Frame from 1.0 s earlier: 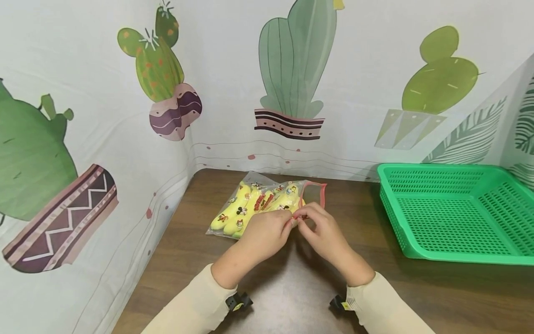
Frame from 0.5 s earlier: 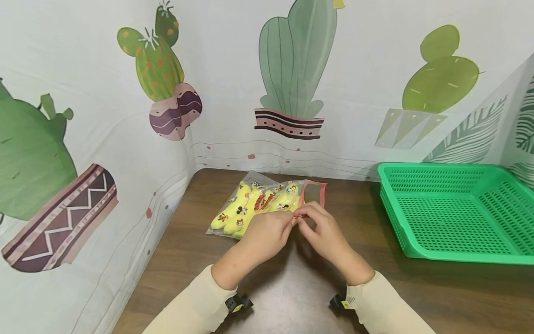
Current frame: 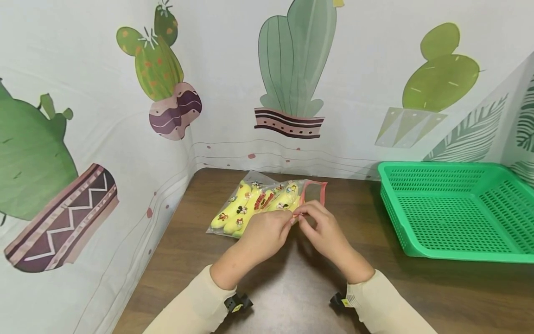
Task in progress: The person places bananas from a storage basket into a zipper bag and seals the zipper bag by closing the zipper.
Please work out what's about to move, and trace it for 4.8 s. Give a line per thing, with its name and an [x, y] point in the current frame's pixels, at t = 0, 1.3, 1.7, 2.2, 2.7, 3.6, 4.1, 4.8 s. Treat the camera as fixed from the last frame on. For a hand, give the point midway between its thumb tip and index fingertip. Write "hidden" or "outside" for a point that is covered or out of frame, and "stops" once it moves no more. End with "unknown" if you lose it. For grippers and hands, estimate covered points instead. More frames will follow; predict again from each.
right hand: [299, 217] [304, 214] [305, 212] [307, 211] [309, 210] [310, 208] [312, 207] [315, 205]

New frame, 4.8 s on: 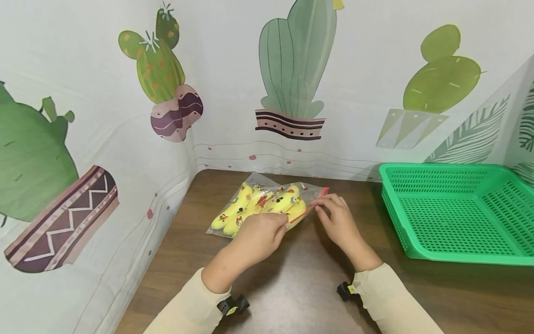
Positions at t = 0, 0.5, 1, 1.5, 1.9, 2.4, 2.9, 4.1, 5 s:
clear zipper bag of bananas: [266, 205] [267, 205] [268, 206] [269, 205] [270, 205] [271, 205] [272, 204] [274, 205] [289, 209]
left hand: [286, 231] [285, 231] [285, 232] [284, 231] [283, 230] [282, 229] [281, 229] [288, 230] [281, 211]
right hand: [316, 207] [319, 205] [323, 204] [326, 203] [329, 202] [332, 202] [335, 201] [316, 214] [328, 208]

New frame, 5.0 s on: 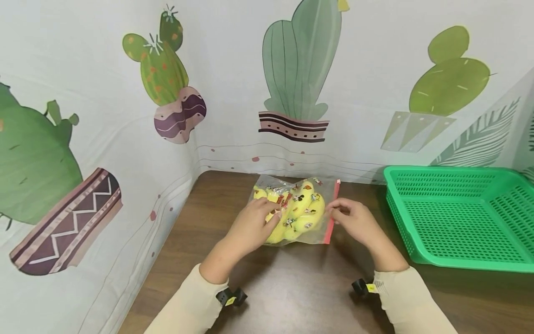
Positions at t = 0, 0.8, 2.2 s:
left hand: [283, 214] [274, 222] [278, 216]
right hand: [331, 211] [322, 218] [319, 216]

